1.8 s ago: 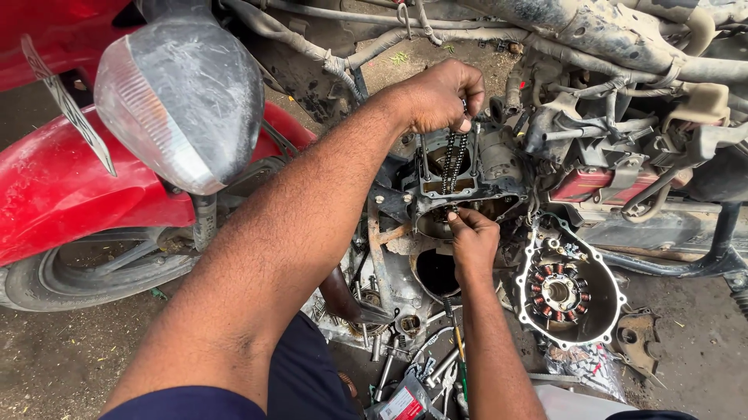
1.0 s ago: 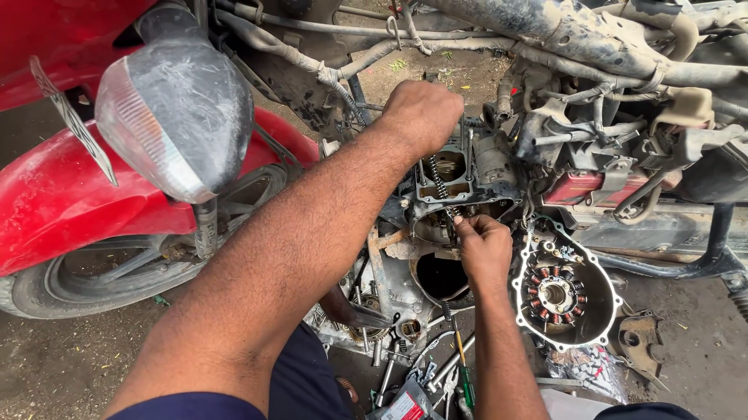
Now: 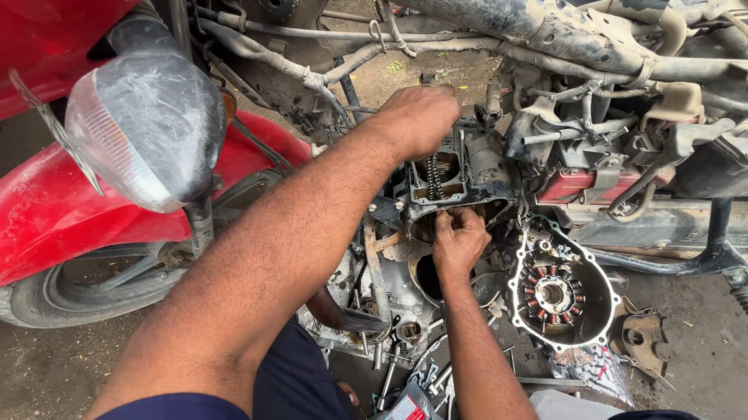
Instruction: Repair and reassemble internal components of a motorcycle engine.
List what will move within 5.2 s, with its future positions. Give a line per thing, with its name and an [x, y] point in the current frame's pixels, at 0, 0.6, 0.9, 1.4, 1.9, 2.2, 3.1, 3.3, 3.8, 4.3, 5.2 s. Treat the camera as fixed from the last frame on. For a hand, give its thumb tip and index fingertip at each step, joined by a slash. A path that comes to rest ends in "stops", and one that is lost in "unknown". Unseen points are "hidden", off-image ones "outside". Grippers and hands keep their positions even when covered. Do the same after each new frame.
black timing chain: [434, 177] [435, 179] [428, 182] [431, 175] [472, 194] [479, 202] [489, 194] [481, 185] [481, 174] [493, 178] [492, 183]
left hand: [422, 128]/[435, 132] [420, 135]/[431, 137] [412, 156]/[419, 151] [423, 163]/[422, 144] [453, 178]/[456, 167] [461, 186]/[470, 170] [491, 159]/[488, 148] [483, 147]/[479, 138] [505, 124]/[490, 124] [520, 137]/[510, 132] [494, 146]/[494, 135]
right hand: [442, 215]/[446, 216] [439, 217]/[444, 224] [436, 214]/[442, 218] [440, 228]/[439, 231] [475, 251]/[470, 249] [485, 248]/[480, 247] [485, 254]/[478, 247] [494, 241]/[489, 244] [479, 246]/[482, 242] [486, 246]/[493, 235] [474, 250]/[466, 238]

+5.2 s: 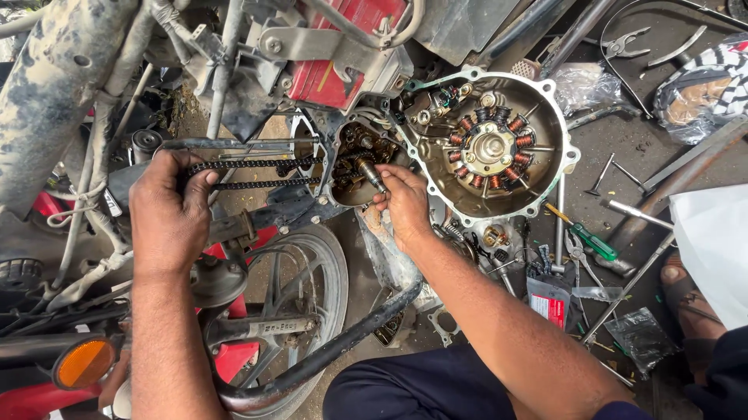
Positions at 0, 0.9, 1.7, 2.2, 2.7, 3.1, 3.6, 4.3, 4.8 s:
black timing chain: [263, 173] [271, 155] hidden hidden hidden hidden hidden hidden [198, 275]
plastic parts packet with red and white label: [548, 304] [548, 304] [548, 304] [548, 304] [548, 304] [568, 249] [567, 200] hidden hidden
dark grey rag: hidden hidden hidden hidden hidden hidden hidden [512, 275] [466, 259]
left hand: [211, 170]/[198, 168] [219, 166]/[229, 148] [253, 186]/[247, 172] unknown
right hand: [385, 172]/[375, 168] [368, 209]/[367, 194] [286, 244]/[289, 216] [349, 260]/[345, 251] [509, 264]/[524, 246] [543, 227]/[546, 214] [540, 240]/[540, 222] [505, 257]/[516, 248] [448, 238]/[455, 231]

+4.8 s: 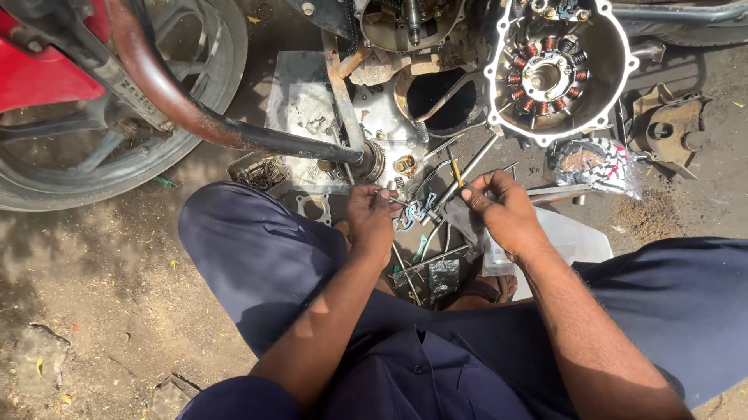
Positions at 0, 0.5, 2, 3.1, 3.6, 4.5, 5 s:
dark grey rag: [464, 219] [455, 236] [434, 215] [427, 243] [449, 256] [446, 273] [446, 273]
small metal retainer plate: [394, 201] [433, 210] [419, 217] [408, 216] [385, 200] [417, 90] [419, 84]
left hand: [386, 189]/[382, 190] [422, 199]/[422, 186] [406, 202]/[413, 204] [405, 199]/[403, 199] [383, 186]/[380, 185] [403, 82]/[400, 81] [405, 74]/[402, 76]
right hand: [464, 194]/[471, 192] [437, 220]/[432, 215] [438, 225]/[444, 199] [447, 269]/[431, 241] [456, 292]/[456, 276] [440, 80]/[440, 79] [438, 62]/[437, 64]

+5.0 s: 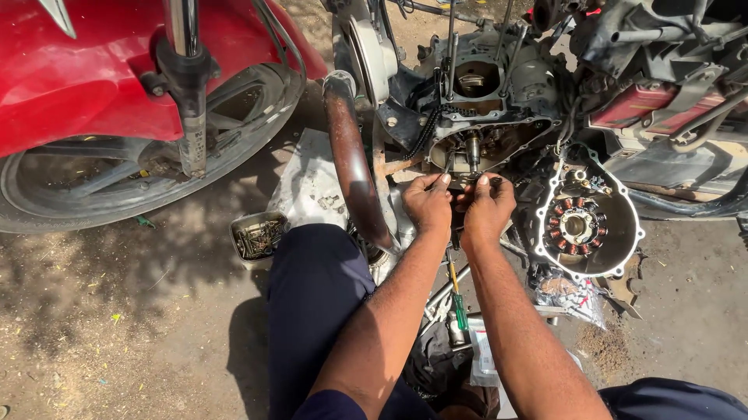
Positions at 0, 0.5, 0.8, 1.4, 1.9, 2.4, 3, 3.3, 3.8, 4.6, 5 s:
dark grey rag: [435, 356] [435, 356] [435, 356] [435, 356] [427, 343] [461, 369] [510, 348] [527, 334] [559, 360] [547, 369] [547, 389]
long curved black chain guide: hidden hidden hidden hidden hidden hidden hidden [488, 344] [512, 370] [488, 324] [491, 340]
left hand: [449, 175]/[446, 176] [451, 176]/[441, 175] [452, 176]/[450, 166] [449, 251]/[445, 254] [410, 290]/[408, 290] [415, 294]/[412, 292] [437, 311]/[435, 295] [485, 366]/[488, 357] [497, 393]/[494, 376] [475, 272]/[473, 294] [471, 267]/[474, 289]
right hand: [484, 176]/[481, 177] [486, 170]/[486, 169] [482, 168]/[489, 157] [472, 258]/[483, 244] [434, 369]/[440, 366] [472, 397]/[475, 384] [507, 341]/[513, 325] [512, 322]/[536, 309] [545, 344]/[527, 332] [524, 383]/[522, 347] [537, 401]/[531, 362]

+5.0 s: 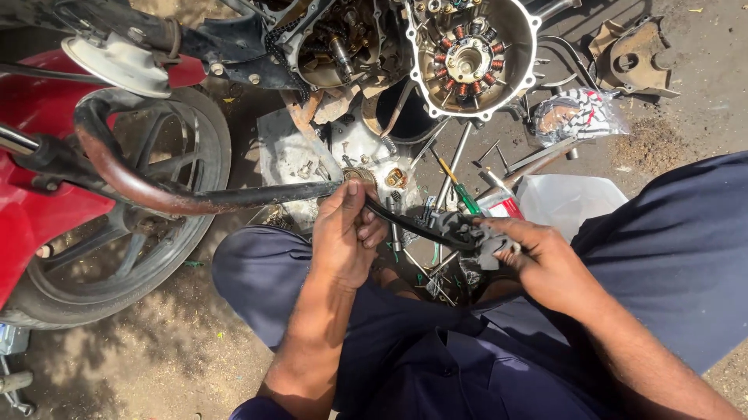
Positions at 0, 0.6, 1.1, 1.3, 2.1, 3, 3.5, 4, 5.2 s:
dark grey rag: [484, 241] [480, 247] [456, 262] [459, 264] [434, 285] [447, 253] stops
long curved black chain guide: [411, 228] [370, 205] outside outside hidden hidden hidden hidden hidden
left hand: [341, 181]/[362, 196] [353, 178]/[355, 187] outside outside outside outside outside outside unknown
right hand: [498, 252]/[478, 221] [473, 239]/[468, 220] [441, 274]/[455, 260] [446, 276]/[455, 253] [436, 296]/[433, 271] [350, 64]/[372, 28] [355, 64]/[374, 30] [359, 69]/[376, 30] [391, 132]/[395, 117]

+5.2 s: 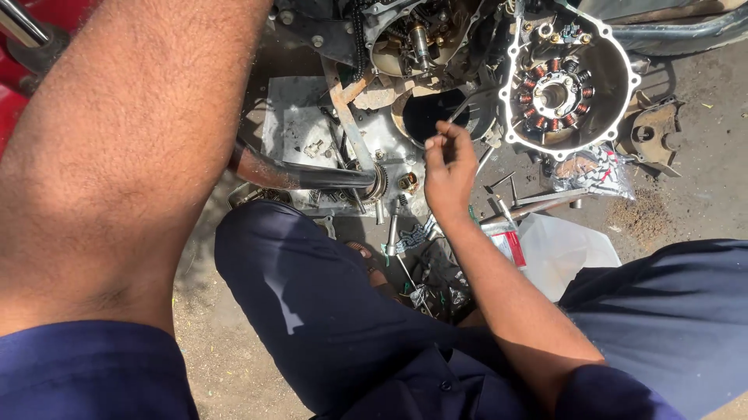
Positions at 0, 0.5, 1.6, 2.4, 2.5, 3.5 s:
right hand: [431, 146]/[439, 132] [448, 70]/[457, 69] [446, 50]/[455, 45] [445, 39]/[434, 51] stops

